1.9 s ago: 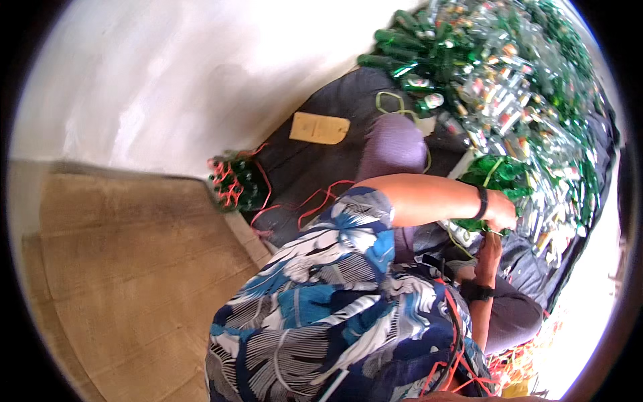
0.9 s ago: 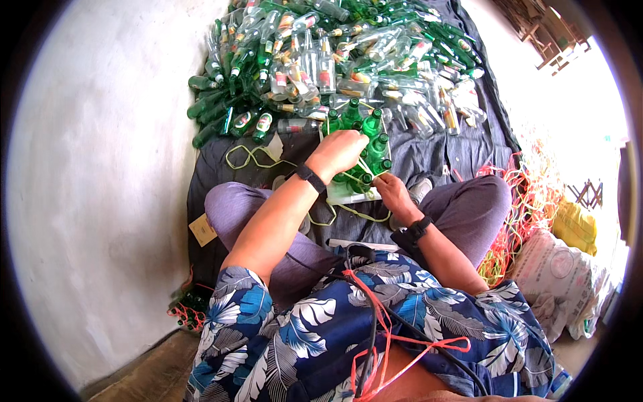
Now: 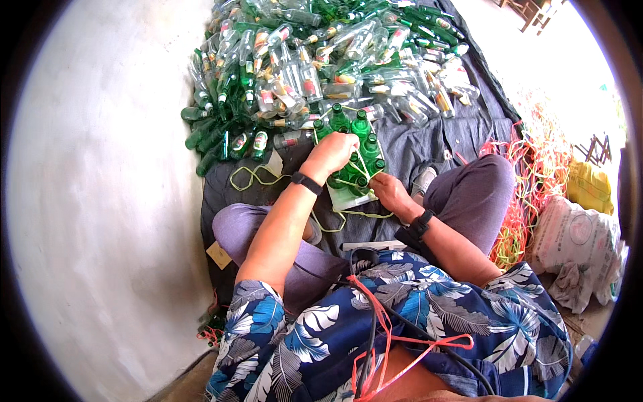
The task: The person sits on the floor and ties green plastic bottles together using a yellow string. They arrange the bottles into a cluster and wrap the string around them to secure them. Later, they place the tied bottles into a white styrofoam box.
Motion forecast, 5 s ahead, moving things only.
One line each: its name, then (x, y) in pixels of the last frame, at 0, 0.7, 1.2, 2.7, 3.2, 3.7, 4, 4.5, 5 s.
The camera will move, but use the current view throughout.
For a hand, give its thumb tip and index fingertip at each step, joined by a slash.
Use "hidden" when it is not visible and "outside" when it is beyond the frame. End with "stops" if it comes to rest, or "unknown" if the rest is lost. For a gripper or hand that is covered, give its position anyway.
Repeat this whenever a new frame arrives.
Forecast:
yellow string: (362, 172) (361, 174) (370, 176) (357, 170) (351, 179) (354, 182) (355, 179) (368, 173) (371, 167)
left hand: (355, 146)/(355, 147) (351, 148)/(351, 149) (360, 180)/(362, 172) (361, 184)/(342, 173) (351, 183)/(334, 163) (350, 188)/(340, 172) (351, 186)/(336, 171) (360, 178)/(359, 179) (360, 174)/(359, 175)
right hand: (371, 183)/(371, 187) (375, 193)/(371, 192) (374, 186)/(375, 186) (367, 176)/(365, 190) (361, 185)/(364, 200) (366, 184)/(374, 199) (371, 175)/(378, 191) (380, 163)/(383, 179) (390, 146)/(387, 160)

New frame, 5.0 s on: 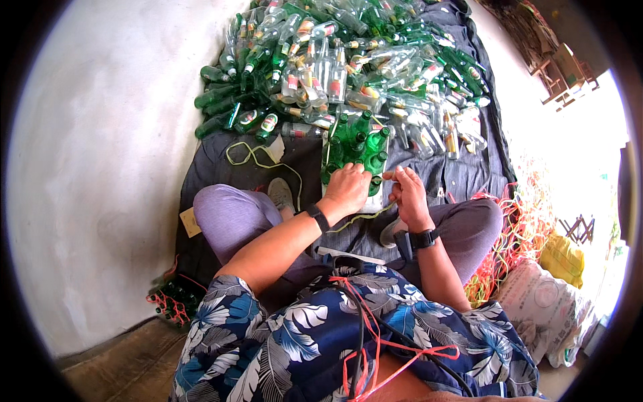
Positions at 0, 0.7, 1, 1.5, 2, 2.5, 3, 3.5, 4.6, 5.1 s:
cluster of green bottles: (356, 153) (355, 152) (355, 152) (356, 152) (356, 157) (362, 163) (368, 158) stops
yellow string: (377, 179) (377, 177) (377, 175) (377, 176) (358, 185) (350, 186) (368, 189) (372, 187) stops
left hand: (365, 183)/(362, 184) (366, 181)/(363, 182) (366, 181)/(364, 182) (367, 182)/(363, 182) (340, 158)/(321, 155) (341, 157)/(331, 153) (367, 170)/(363, 158) (365, 193)/(361, 194) (363, 189)/(362, 190) (366, 190)/(362, 187)
right hand: (401, 166)/(395, 177) (386, 177)/(387, 179) (388, 174)/(391, 175) (384, 178)/(384, 177) (379, 177)/(374, 175) (372, 193)/(363, 188) (368, 189)/(363, 186) (370, 194)/(370, 196) (372, 185)/(374, 190) (367, 192)/(368, 196)

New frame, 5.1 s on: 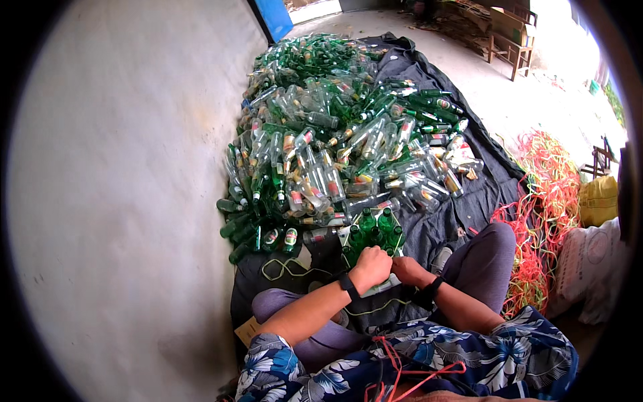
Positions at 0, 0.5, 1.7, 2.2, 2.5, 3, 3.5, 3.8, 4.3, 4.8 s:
yellow string: (393, 258) (379, 267) (376, 259) (376, 259) (377, 259) (380, 261) (381, 263) (382, 264) (377, 263) (372, 264)
left hand: (384, 267)/(381, 266) (368, 267)/(366, 263) (364, 242)/(364, 243) (366, 244)/(365, 244) (366, 244)/(365, 244) (372, 260)/(374, 246) (379, 271)/(367, 249) (378, 273)/(370, 246) (361, 263)/(338, 257) (359, 261)/(360, 264)

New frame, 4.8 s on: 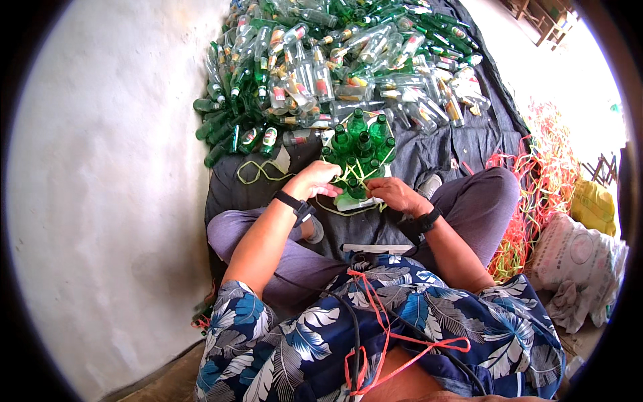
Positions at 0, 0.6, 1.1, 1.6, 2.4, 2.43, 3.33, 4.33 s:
yellow string: (356, 176) (352, 175) (354, 171) (367, 167) (367, 160) (366, 160) (380, 162) (385, 160)
left hand: (341, 171)/(342, 174) (331, 165)/(324, 159) (332, 162)/(321, 153) (358, 172)/(357, 171) (359, 170)/(358, 171) (359, 170)/(358, 171) (363, 165)/(364, 163) (376, 166)/(372, 167)
right hand: (375, 197)/(371, 197) (372, 188)/(366, 188) (374, 186)/(372, 186) (376, 168)/(376, 171) (372, 154)/(376, 154) (372, 154)/(376, 154) (385, 160)/(388, 161) (384, 164)/(386, 164)

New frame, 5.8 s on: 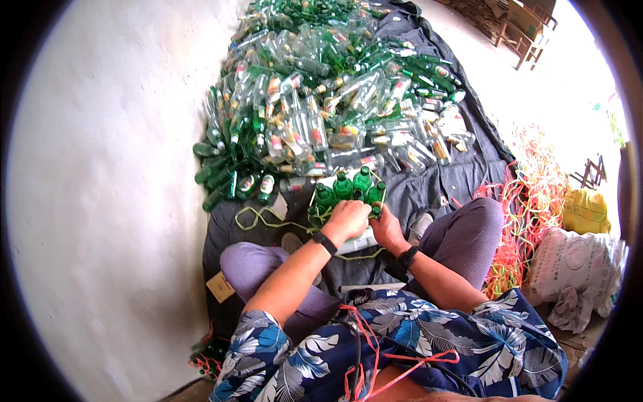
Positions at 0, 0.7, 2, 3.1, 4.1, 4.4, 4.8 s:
yellow string: (372, 209) (370, 213) (361, 215) (357, 207) stops
left hand: (365, 218)/(362, 216) (361, 217)/(360, 218) (350, 210)/(351, 205) (349, 190)/(353, 186) (358, 184)/(359, 183) (357, 184)/(358, 184) (353, 185)/(354, 187)
right hand: (370, 216)/(374, 205) (366, 216)/(374, 205) (367, 224)/(367, 231) (364, 221)/(361, 230) (363, 224)/(365, 227) (363, 225)/(365, 227) (364, 230)/(365, 230)

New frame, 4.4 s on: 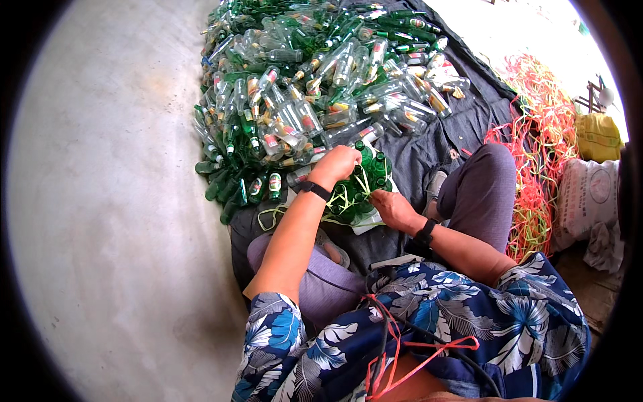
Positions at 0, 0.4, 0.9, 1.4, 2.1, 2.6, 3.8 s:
yellow string: (365, 185) (364, 188) (371, 195) (372, 192) (375, 187) (378, 180) (375, 187)
left hand: (357, 162)/(358, 161) (353, 164)/(355, 165) (369, 201)/(367, 169) (370, 196)/(368, 170) (371, 195)/(369, 174) (373, 196)/(372, 181) (367, 202)/(366, 181)
right hand: (373, 202)/(376, 203) (375, 206)/(377, 206) (380, 204)/(380, 203) (383, 204)/(380, 201) (385, 192)/(387, 190) (387, 169)/(389, 172) (390, 176)/(386, 178)

